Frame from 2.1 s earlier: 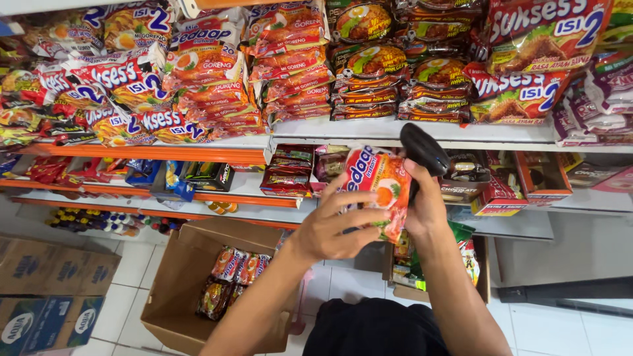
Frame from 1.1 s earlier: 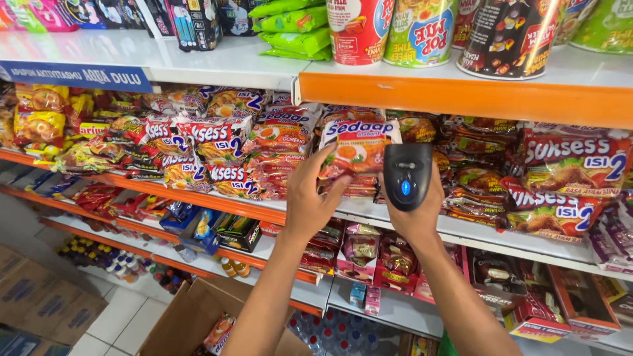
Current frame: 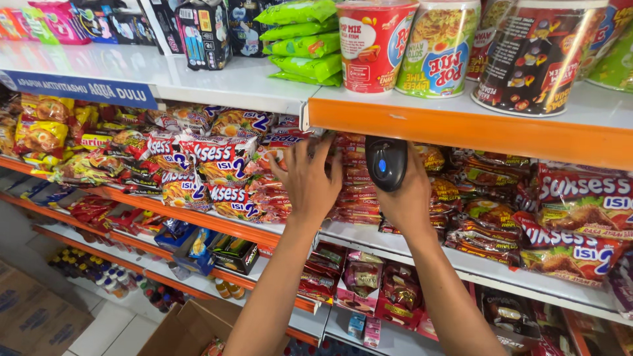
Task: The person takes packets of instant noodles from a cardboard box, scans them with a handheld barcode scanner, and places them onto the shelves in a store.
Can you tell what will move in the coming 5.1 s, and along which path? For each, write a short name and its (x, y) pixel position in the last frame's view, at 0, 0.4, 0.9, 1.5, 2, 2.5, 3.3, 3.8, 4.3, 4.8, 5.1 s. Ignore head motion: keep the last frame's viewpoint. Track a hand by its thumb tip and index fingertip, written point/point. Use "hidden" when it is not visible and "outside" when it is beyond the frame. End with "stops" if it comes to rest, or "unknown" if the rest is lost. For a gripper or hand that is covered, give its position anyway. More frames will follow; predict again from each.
black handheld barcode scanner: (386, 162) (354, 240) outside outside outside outside (286, 342) (308, 326) (317, 332) outside (326, 328)
orange Sedaap noodle packet: (292, 146) (288, 164) stops
orange Sedaap noodle packet: outside outside outside outside outside (237, 352) outside (242, 328) (252, 292) stops
left hand: (338, 155)/(331, 134) (320, 230)/(317, 221) outside outside outside outside outside (250, 353)/(251, 340) (265, 321)/(262, 310) (261, 313)/(260, 304) (260, 319)/(262, 308)
right hand: (376, 175)/(395, 137) (340, 245)/(356, 212) outside outside outside outside outside/(277, 348) (287, 342)/(296, 331) (298, 342)/(301, 340) outside (298, 339)/(305, 329)

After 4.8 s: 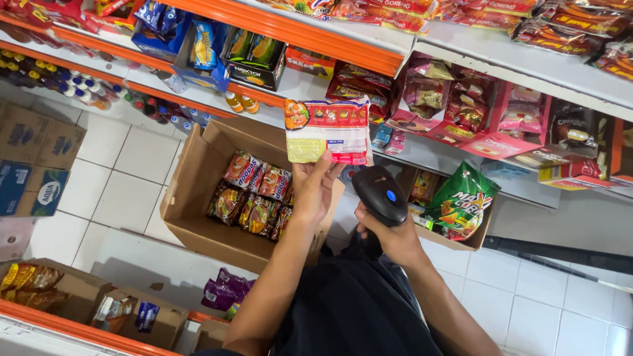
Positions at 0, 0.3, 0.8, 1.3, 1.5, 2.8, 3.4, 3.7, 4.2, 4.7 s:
black handheld barcode scanner: (380, 196) (411, 168) (397, 154) (389, 152) (391, 160) (473, 103) outside outside outside (384, 149)
orange Sedaap noodle packet: (327, 132) (328, 136) (342, 174) (349, 184) (342, 163) (386, 113) outside outside outside hidden
left hand: (326, 153)/(317, 139) (327, 160)/(322, 145) (320, 175)/(300, 154) (343, 176)/(340, 174) (325, 157)/(324, 157) (360, 136)/(351, 132) outside outside outside (323, 140)/(320, 135)
right hand: (360, 215)/(362, 208) (375, 178)/(382, 168) (365, 175)/(372, 164) (365, 167)/(374, 160) (363, 173)/(365, 169) (427, 120)/(442, 96) outside outside outside (354, 149)/(374, 117)

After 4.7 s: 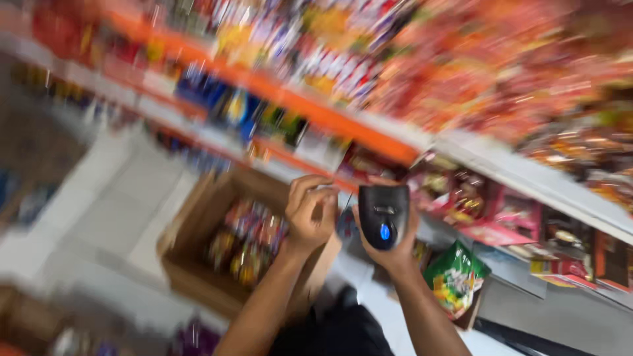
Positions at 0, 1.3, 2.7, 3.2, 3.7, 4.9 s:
black handheld barcode scanner: (383, 216) (316, 235) (353, 238) (434, 255) (482, 300) outside
dark brown Indomie noodle packet: hidden hidden (309, 245) (387, 245) (499, 248) outside
left hand: (331, 197)/(330, 193) (299, 253)/(292, 238) (301, 268)/(301, 256) (377, 261)/(373, 236) (471, 257)/(461, 231) (609, 317)/outside
right hand: (357, 210)/(378, 187) (305, 239)/(308, 237) (335, 253)/(341, 232) (413, 257)/(420, 244) (463, 313)/(464, 311) outside

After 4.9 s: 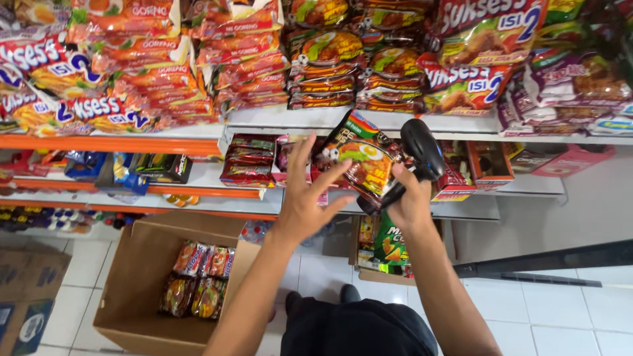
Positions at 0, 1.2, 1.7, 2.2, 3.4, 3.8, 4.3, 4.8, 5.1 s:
black handheld barcode scanner: (420, 153) (451, 120) (425, 148) (245, 254) (240, 275) (243, 267) (255, 234) (283, 214) (277, 211)
dark brown Indomie noodle packet: (362, 160) (420, 49) (438, 55) stops
dark brown Indomie noodle packet: hidden hidden hidden hidden (248, 296) (214, 273) (218, 260) (235, 233) (240, 231)
left hand: (349, 200)/(344, 164) (421, 74)/(408, 46) (379, 118)/(380, 102) (209, 267)/(208, 264) (262, 290)/(256, 288) (216, 276)/(212, 269) (217, 279)/(205, 264) (230, 249)/(227, 234) (235, 252)/(228, 228)
right hand: (396, 168)/(400, 144) (425, 135)/(445, 110) (395, 152)/(421, 126) (240, 276)/(239, 255) (233, 293)/(244, 280) (236, 284)/(241, 280) (242, 254)/(249, 234) (269, 227)/(274, 221) (260, 231)/(267, 216)

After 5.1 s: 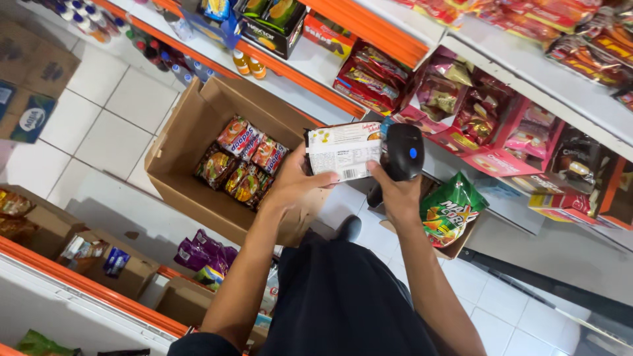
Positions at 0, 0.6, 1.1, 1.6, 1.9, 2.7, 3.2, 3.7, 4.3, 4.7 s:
black handheld barcode scanner: (403, 153) (379, 189) (428, 184) outside outside outside outside (529, 177) (332, 196) (326, 188)
dark brown Indomie noodle packet: (344, 151) (345, 128) (375, 131) (557, 173) (629, 137) outside outside outside stops
left hand: (334, 174)/(328, 140) (341, 158)/(329, 120) (376, 163)/(367, 123) (553, 221)/(622, 214) outside outside outside (498, 160)/(511, 155) (296, 199)/(288, 194) (271, 185)/(249, 181)
right hand: (370, 165)/(383, 151) (361, 207)/(367, 201) (400, 194)/(409, 185) (596, 220)/(597, 187) outside (598, 170)/(603, 158) (600, 172)/(603, 164) (493, 179)/(510, 164) (323, 213)/(333, 209) (316, 205)/(323, 200)

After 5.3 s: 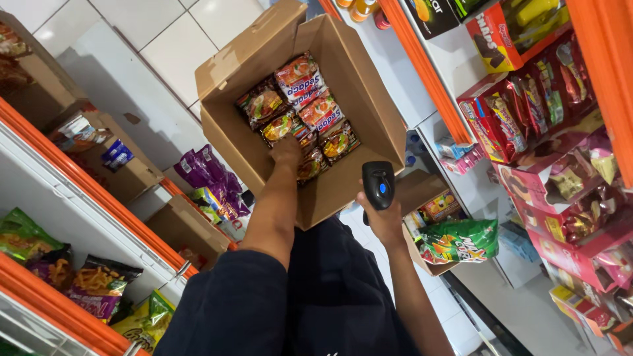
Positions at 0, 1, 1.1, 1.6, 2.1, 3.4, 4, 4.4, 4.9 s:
black handheld barcode scanner: (378, 185) (470, 207) (482, 213) (425, 237) (547, 302) outside outside (515, 266) (372, 200)
dark brown Indomie noodle packet: (284, 130) (411, 190) (419, 189) (429, 167) (525, 259) outside outside hidden hidden
left hand: (297, 146)/(287, 136) (390, 200)/(389, 165) (397, 199)/(402, 179) (403, 185)/(407, 164) (492, 273)/(505, 237) outside outside (479, 256)/(480, 251) (330, 174)/(311, 154)
right hand: (358, 196)/(363, 182) (431, 210)/(450, 191) (450, 208)/(467, 196) (401, 250)/(405, 248) (514, 297)/(530, 276) outside outside (489, 269)/(495, 255) (356, 213)/(357, 206)

